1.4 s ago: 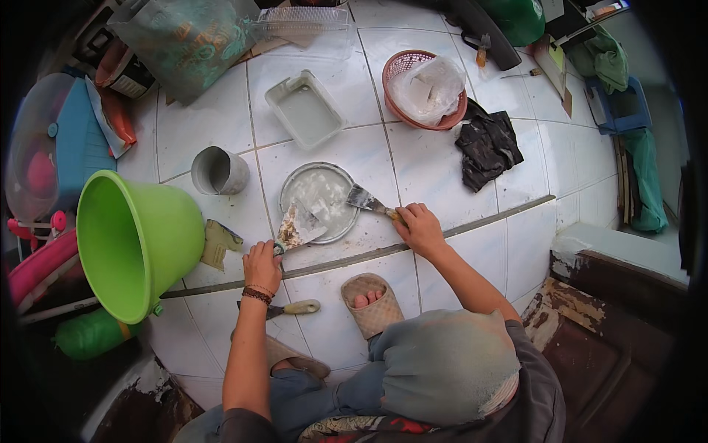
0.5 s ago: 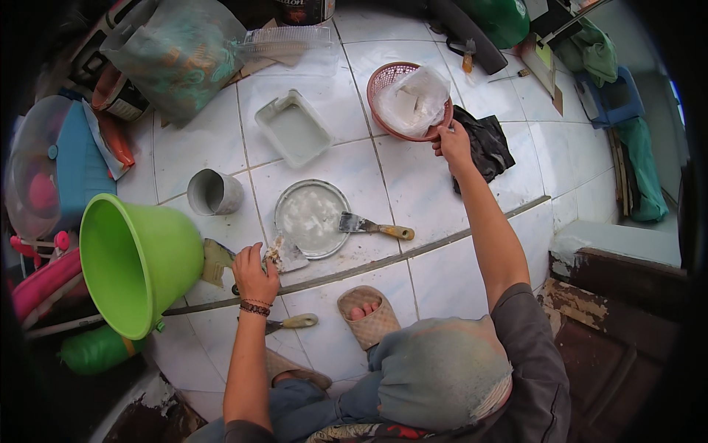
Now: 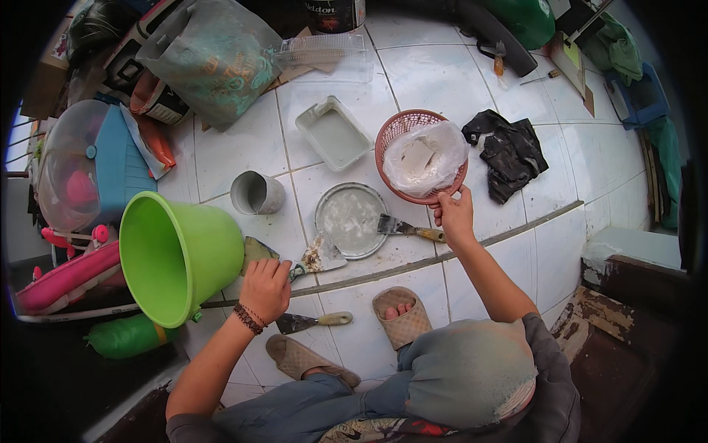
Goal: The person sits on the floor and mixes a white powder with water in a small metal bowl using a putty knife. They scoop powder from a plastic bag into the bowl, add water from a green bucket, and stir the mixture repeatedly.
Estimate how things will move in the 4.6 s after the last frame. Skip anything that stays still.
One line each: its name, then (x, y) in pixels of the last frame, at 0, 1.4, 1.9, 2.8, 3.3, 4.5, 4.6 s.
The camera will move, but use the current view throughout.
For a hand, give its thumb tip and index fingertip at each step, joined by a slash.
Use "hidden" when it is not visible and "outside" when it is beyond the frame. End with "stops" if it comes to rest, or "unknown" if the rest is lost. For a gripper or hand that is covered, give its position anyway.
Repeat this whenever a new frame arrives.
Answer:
red plastic basket with bag of white powder: (421, 156) (400, 177) stops
left hand: (286, 282)/(290, 263) (322, 321)/(307, 297) (327, 328)/(319, 309) (333, 322)/(324, 315) (333, 326)/(323, 318) (338, 334)/(327, 323) (338, 335)/(328, 324)
right hand: (441, 192)/(449, 187) (427, 175)/(424, 158) (422, 180)/(420, 168) unknown

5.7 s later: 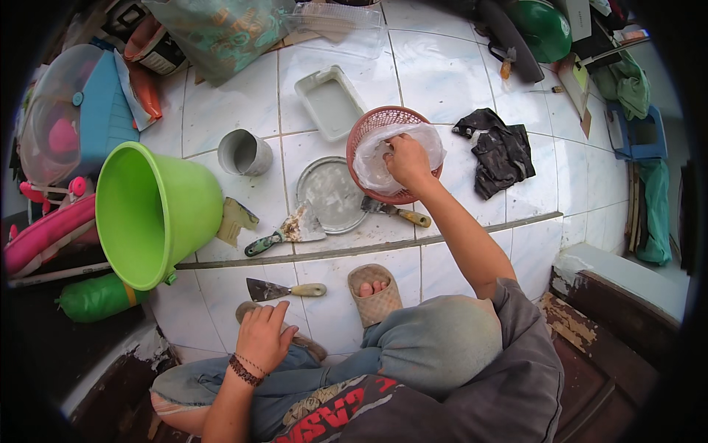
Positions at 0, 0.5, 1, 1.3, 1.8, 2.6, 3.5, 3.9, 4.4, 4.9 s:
small flat card scoop: (389, 145) (410, 143) (393, 144) (387, 150) (403, 155) (353, 196) (365, 191) (409, 151) (410, 126) (419, 126)
right hand: (388, 156)/(387, 145) (413, 145)/(410, 138) (396, 145)/(394, 139) (390, 148)/(390, 141) (415, 154)/(415, 149) (364, 189)/(364, 185) (377, 191)/(372, 183) (426, 149)/(426, 139) (410, 127)/(409, 122) (427, 126)/(429, 120)

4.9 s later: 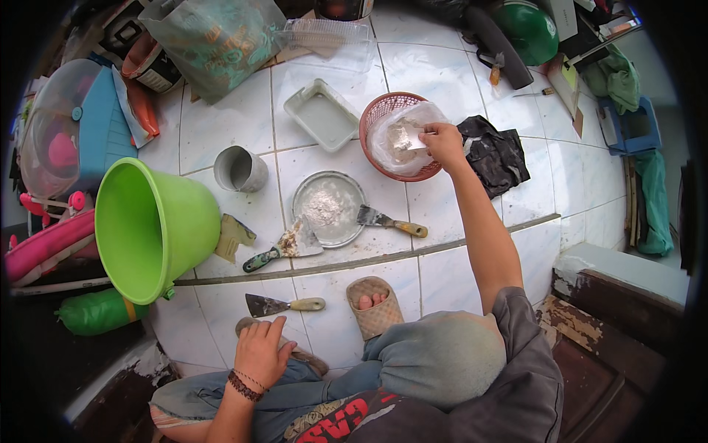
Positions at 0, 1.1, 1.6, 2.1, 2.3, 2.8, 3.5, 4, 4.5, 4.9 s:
small flat card scoop: (413, 137) (357, 196) (356, 187) (399, 135) (400, 140) (419, 142) (346, 202) (411, 133) (414, 141) (412, 145)
right hand: (421, 136)/(422, 130) (365, 189)/(365, 182) (372, 178)/(370, 169) (400, 134)/(400, 128) (406, 137)/(407, 130) (430, 142)/(428, 139) (357, 199)/(352, 192) (417, 131)/(415, 123) (422, 139)/(423, 134) (425, 144)/(424, 139)

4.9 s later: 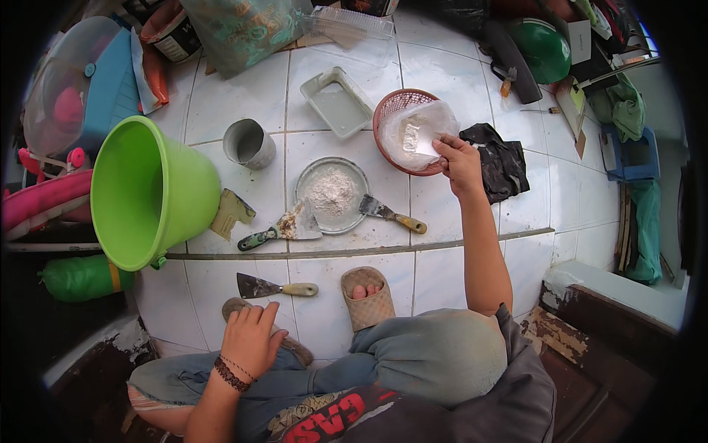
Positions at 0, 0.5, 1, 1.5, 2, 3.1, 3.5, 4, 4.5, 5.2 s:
small flat card scoop: (420, 141) (346, 186) (429, 132) (420, 136) (405, 156) (339, 187) (332, 193) (345, 188) (406, 139) (406, 139)
left hand: (281, 335)/(275, 305) (282, 335)/(276, 307) (282, 338)/(276, 310) (280, 335)/(273, 307) (282, 333)/(275, 304) (282, 337)/(275, 309) (283, 336)/(276, 309) (285, 334)/(278, 306) (250, 354)/(239, 319) (225, 310)/(224, 270)
right hand: (434, 142)/(432, 137) (360, 177)/(355, 168) (437, 128)/(438, 122) (428, 133)/(431, 129) (418, 152)/(417, 147) (349, 181)/(344, 175) (346, 189)/(339, 182) (359, 177)/(355, 170) (442, 137)/(447, 131) (426, 162)/(418, 169)

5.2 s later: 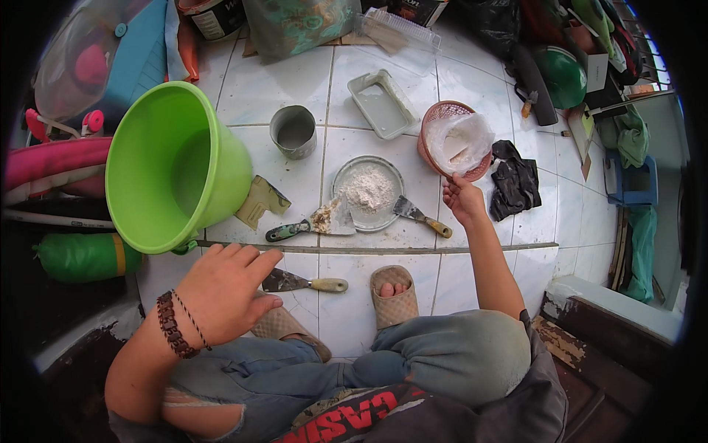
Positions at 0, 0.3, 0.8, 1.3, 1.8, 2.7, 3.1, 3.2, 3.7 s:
clear rectangular plastic container: (383, 103) (383, 103) (383, 100) (281, 76) (95, 240) (109, 270) (99, 273) (98, 278) (103, 273)
left hand: (275, 302)/(277, 257) (209, 263)/(200, 225) (123, 230)/(118, 204) (147, 190)/(156, 166) (99, 275)/(110, 248) (127, 310)/(132, 288) (122, 304)/(126, 283) stops
right hand: (455, 171)/(446, 178) (476, 182)/(464, 186) (400, 124)/(396, 132) (372, 86)/(371, 103) (123, 189)/(139, 189) (185, 151)/(186, 162) (103, 178)/(114, 191) (93, 199)/(107, 209) (88, 204)/(103, 205)

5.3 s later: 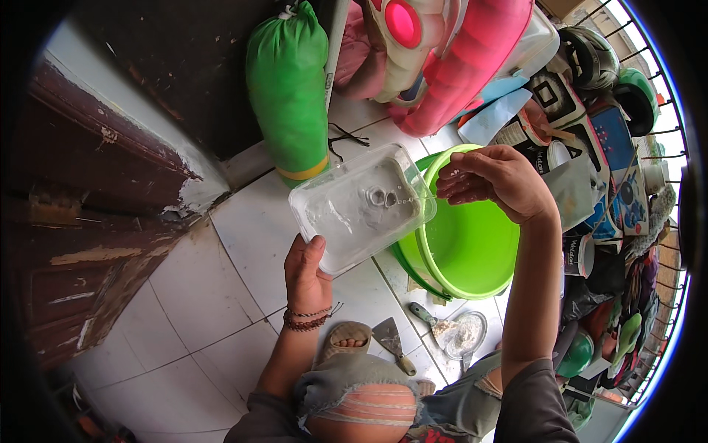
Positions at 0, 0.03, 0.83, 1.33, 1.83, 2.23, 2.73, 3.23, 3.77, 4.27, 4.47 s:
clear rectangular plastic container: (362, 208) (359, 208) (363, 208) (362, 222) (366, 245) (410, 251) (504, 279) (547, 333) (523, 322) (504, 291) (499, 281)
left hand: (315, 238)/(321, 214) (313, 239)/(320, 215) (317, 239)/(323, 213) (316, 245)/(326, 224) (321, 266)/(333, 242) (375, 257)/(383, 228) (495, 271)/(490, 256) (557, 310)/(546, 304) (521, 313)/(517, 308) (497, 285)/(494, 282) (494, 272)/(491, 268)
right hand: (452, 154)/(441, 174) (460, 160)/(450, 178) (468, 150)/(462, 169) (376, 146)/(373, 174) (398, 249)/(388, 231) (477, 271)/(473, 256) (544, 318)/(545, 308) (589, 372)/(589, 359) (432, 429)/(429, 429) (460, 437)/(464, 436) (427, 430)/(428, 426)

